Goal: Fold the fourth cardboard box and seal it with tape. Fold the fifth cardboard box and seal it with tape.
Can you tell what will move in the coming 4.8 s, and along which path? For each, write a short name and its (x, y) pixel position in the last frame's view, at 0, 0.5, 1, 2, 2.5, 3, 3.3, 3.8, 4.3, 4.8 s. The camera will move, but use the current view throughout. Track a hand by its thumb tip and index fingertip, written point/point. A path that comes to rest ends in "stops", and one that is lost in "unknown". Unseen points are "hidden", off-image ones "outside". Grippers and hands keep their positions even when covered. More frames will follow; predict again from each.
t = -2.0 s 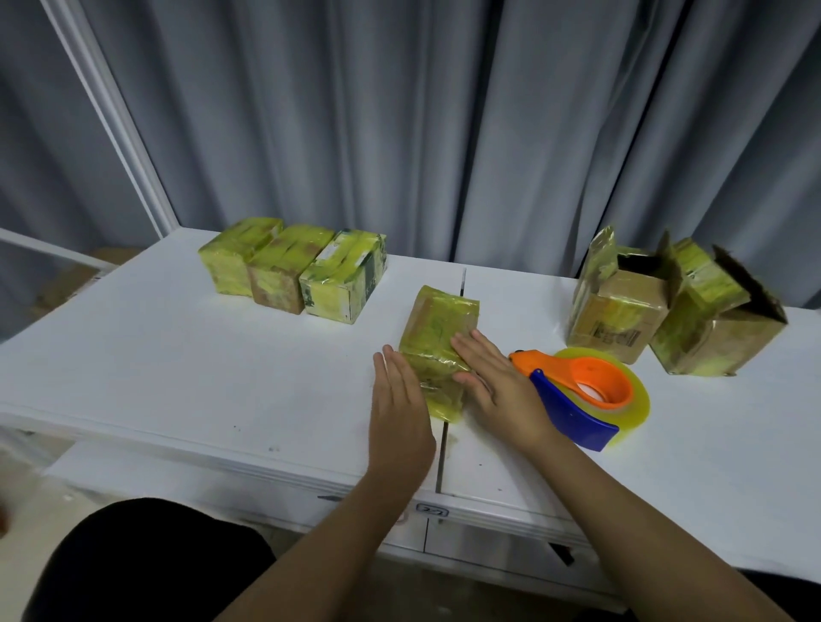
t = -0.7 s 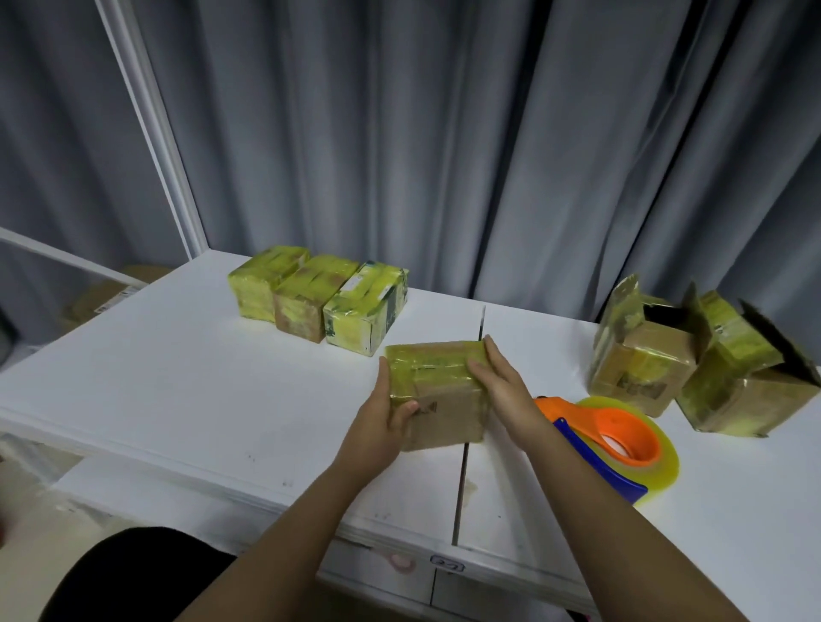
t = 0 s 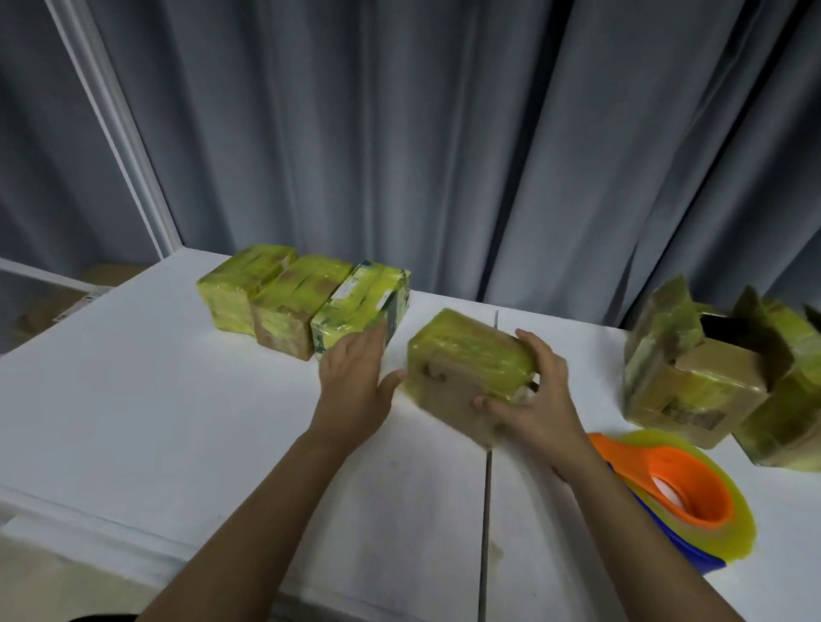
small cardboard box with yellow tape: (470, 373) (404, 317) (370, 304) stops
cardboard box with recycling logo: (699, 369) (699, 369) (699, 369) (633, 334) (468, 406) (466, 493) (465, 505) (465, 510) (463, 511) (475, 517)
left hand: (408, 363)/(384, 323) (351, 317)/(333, 291) (338, 308)/(323, 257) (556, 361)/(556, 331) (454, 377)/(428, 334) (416, 520)/(411, 480) (419, 529)/(405, 500) (405, 482)/(352, 399) (402, 467)/(380, 385) (545, 538)/(485, 405)
right hand: (476, 399)/(515, 333) (407, 306)/(421, 294) (391, 302)/(406, 271) (681, 328)/(676, 309) (581, 397)/(565, 378) (543, 552)/(562, 501) (567, 530)/(564, 518) (553, 498)/(632, 456) (537, 490)/(534, 463) (602, 470)/(597, 443)

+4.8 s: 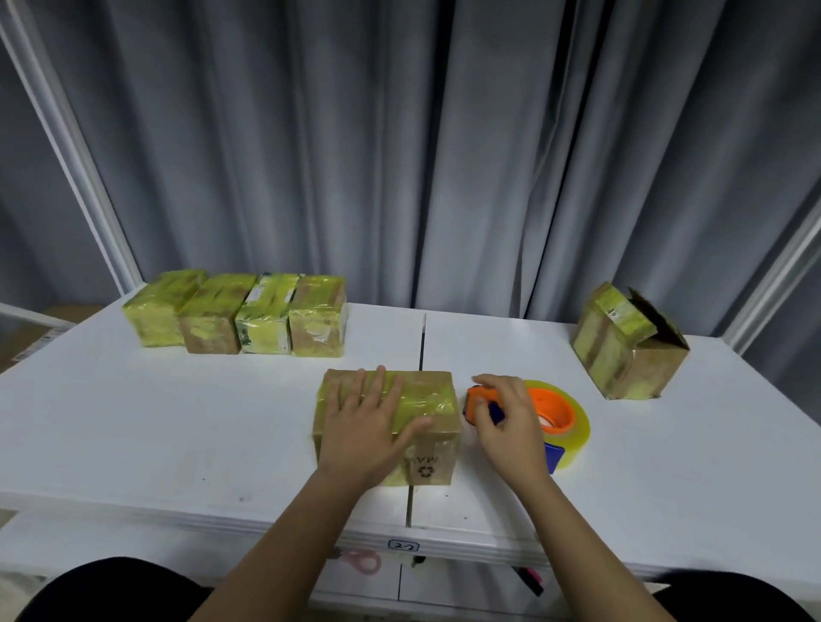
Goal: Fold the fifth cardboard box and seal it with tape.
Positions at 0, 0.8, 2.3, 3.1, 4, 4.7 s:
cardboard box with recycling logo: (389, 427) (407, 409) stops
blue and orange tape dispenser: (539, 421) (525, 373) (533, 367) (544, 355) (470, 320) (456, 317)
left hand: (425, 422)/(399, 366) (448, 416)/(411, 393) (489, 272)/(495, 279) (555, 279)/(532, 266) (404, 269)/(395, 285) (352, 331)/(359, 316)
right hand: (477, 397)/(472, 380) (531, 386)/(551, 349) (553, 360)/(555, 316) (535, 393)/(599, 333) (488, 333)/(512, 228) (450, 313)/(442, 248)

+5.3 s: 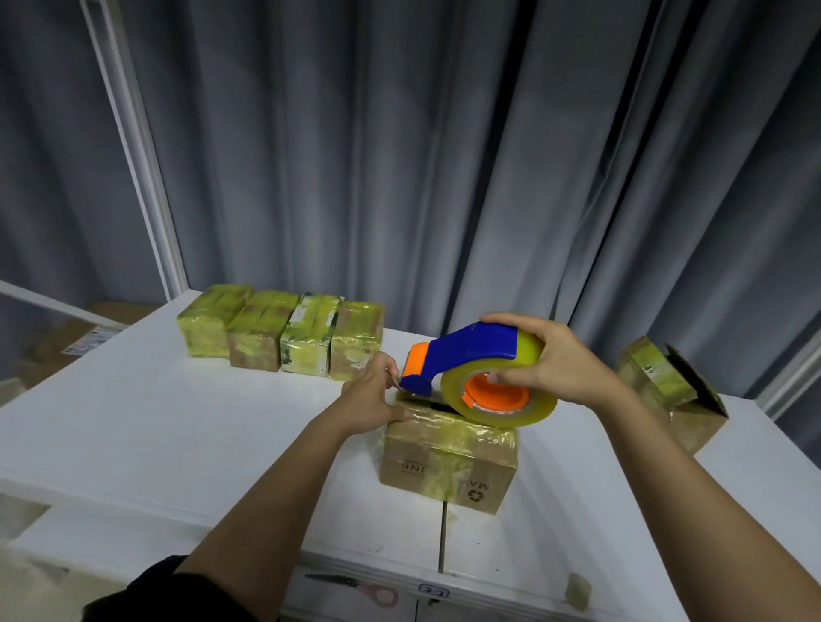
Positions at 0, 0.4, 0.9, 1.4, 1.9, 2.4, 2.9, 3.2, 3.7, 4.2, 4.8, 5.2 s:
blue and orange tape dispenser: (485, 372) (477, 386) (481, 383) (482, 373) (508, 366) (521, 374) (522, 373) (499, 373) (486, 386) (481, 387) (484, 387) (489, 387)
left hand: (413, 414)/(398, 378) (402, 415)/(391, 387) (408, 378)/(394, 361) (378, 329)/(362, 301) (364, 357)/(356, 314) (417, 406)/(390, 318) (417, 406)/(387, 309) (413, 412)/(380, 316) (397, 402)/(370, 316) (352, 366)/(326, 310) (375, 396)/(349, 367) (383, 397)/(356, 374)
right hand: (486, 378)/(482, 317) (481, 387)/(475, 336) (485, 388)/(482, 334) (494, 408)/(500, 326) (521, 379)/(513, 314) (535, 382)/(530, 321) (536, 381)/(533, 318) (510, 382)/(506, 321) (500, 391)/(491, 339) (499, 389)/(483, 340) (503, 392)/(500, 340) (503, 390)/(505, 338)

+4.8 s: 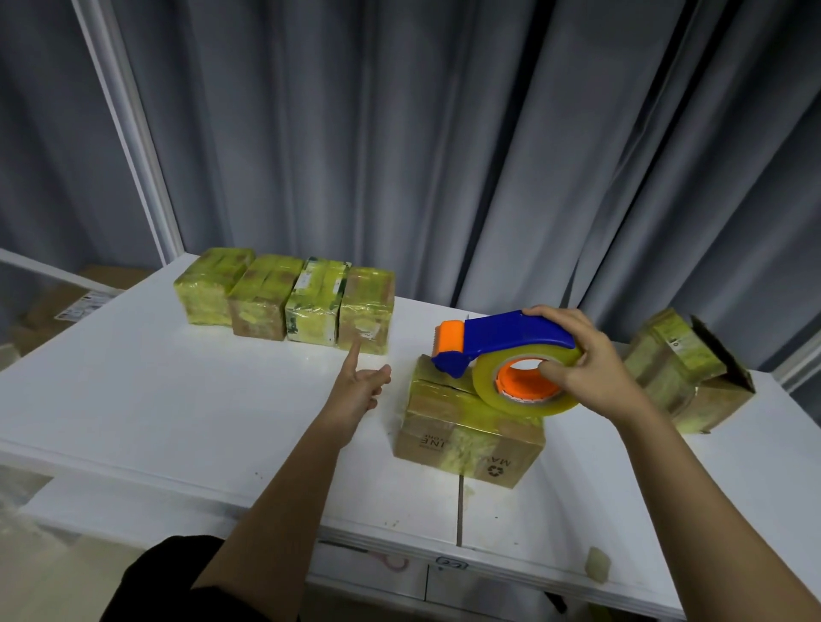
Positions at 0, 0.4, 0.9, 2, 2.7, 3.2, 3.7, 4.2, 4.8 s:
cardboard box with recycling logo: (467, 428) (467, 428) (467, 428) (466, 428) (467, 427) (469, 431) (470, 433) (468, 429) (481, 419)
left hand: (390, 368)/(360, 337) (397, 369)/(368, 345) (402, 365)/(369, 344) (461, 410)/(420, 343) (451, 414)/(437, 359) (464, 415)/(439, 349) (475, 434)/(444, 360) (468, 429)/(452, 352) (497, 413)/(446, 346)
right hand: (531, 367)/(530, 311) (531, 365)/(536, 309) (534, 364)/(540, 310) (519, 359)/(496, 311) (528, 364)/(494, 311) (486, 314)/(484, 325) (485, 332)/(483, 331) (484, 337)/(481, 325) (509, 359)/(498, 312)

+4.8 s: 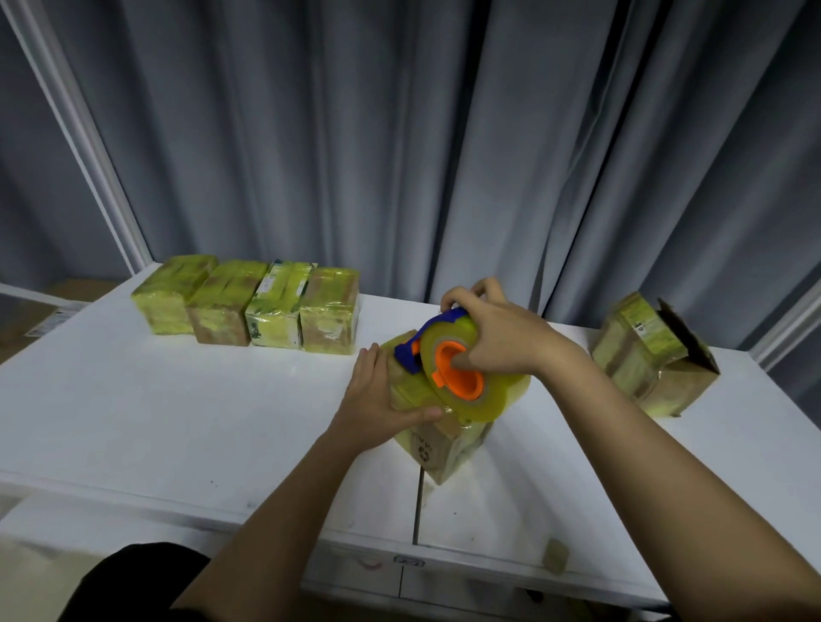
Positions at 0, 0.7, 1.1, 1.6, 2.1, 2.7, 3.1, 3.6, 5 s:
blue and orange tape dispenser: (462, 364) (473, 373) (474, 371) (475, 376) (490, 383) (509, 411) (508, 411) (526, 448) (541, 487)
left hand: (445, 410)/(401, 344) (443, 407)/(398, 340) (439, 411)/(405, 339) (445, 409)/(432, 353) (442, 412)/(429, 338) (446, 414)/(429, 340) (446, 412)/(443, 344) (446, 411)/(435, 347) (435, 366)/(439, 347)
right hand: (452, 355)/(441, 307) (474, 382)/(459, 308) (479, 375)/(476, 306) (475, 385)/(467, 315) (473, 360)/(493, 325) (506, 414)/(506, 352) (503, 404)/(487, 346) (511, 451)/(497, 378) (526, 441)/(524, 406)

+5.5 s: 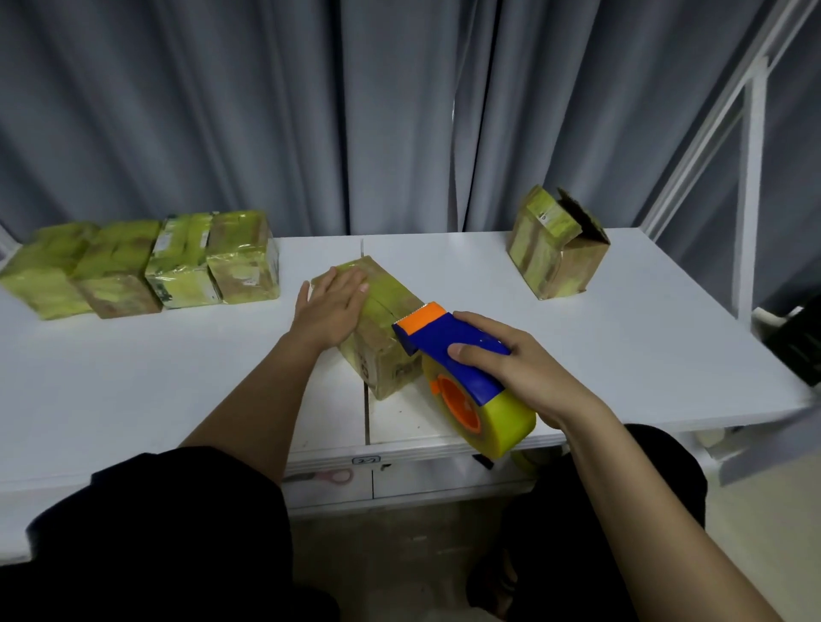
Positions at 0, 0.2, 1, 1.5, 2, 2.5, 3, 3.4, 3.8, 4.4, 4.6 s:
cardboard box with recycling logo: (373, 326) (373, 327) (379, 327) (378, 328) (380, 323) (377, 316) (356, 285) stops
blue and orange tape dispenser: (466, 378) (468, 389) (473, 403) (467, 404) (465, 394) (452, 394) (409, 361) (411, 371) (423, 394) (409, 380) (412, 380)
left hand: (362, 286)/(361, 268) (363, 285)/(362, 267) (372, 287)/(365, 270) (417, 304)/(382, 263) (409, 289)/(375, 251) (389, 291)/(380, 294) (355, 318)/(364, 273) (355, 315)/(364, 270) (352, 313)/(365, 268) (353, 316)/(364, 269) (358, 307)/(368, 268)
right hand: (452, 345)/(451, 310) (454, 353)/(453, 317) (465, 370)/(465, 338) (459, 373)/(457, 341) (458, 366)/(458, 332) (441, 362)/(443, 335) (399, 330)/(406, 307) (406, 336)/(415, 310) (417, 351)/(424, 327) (394, 329)/(400, 325) (395, 328)/(401, 326)

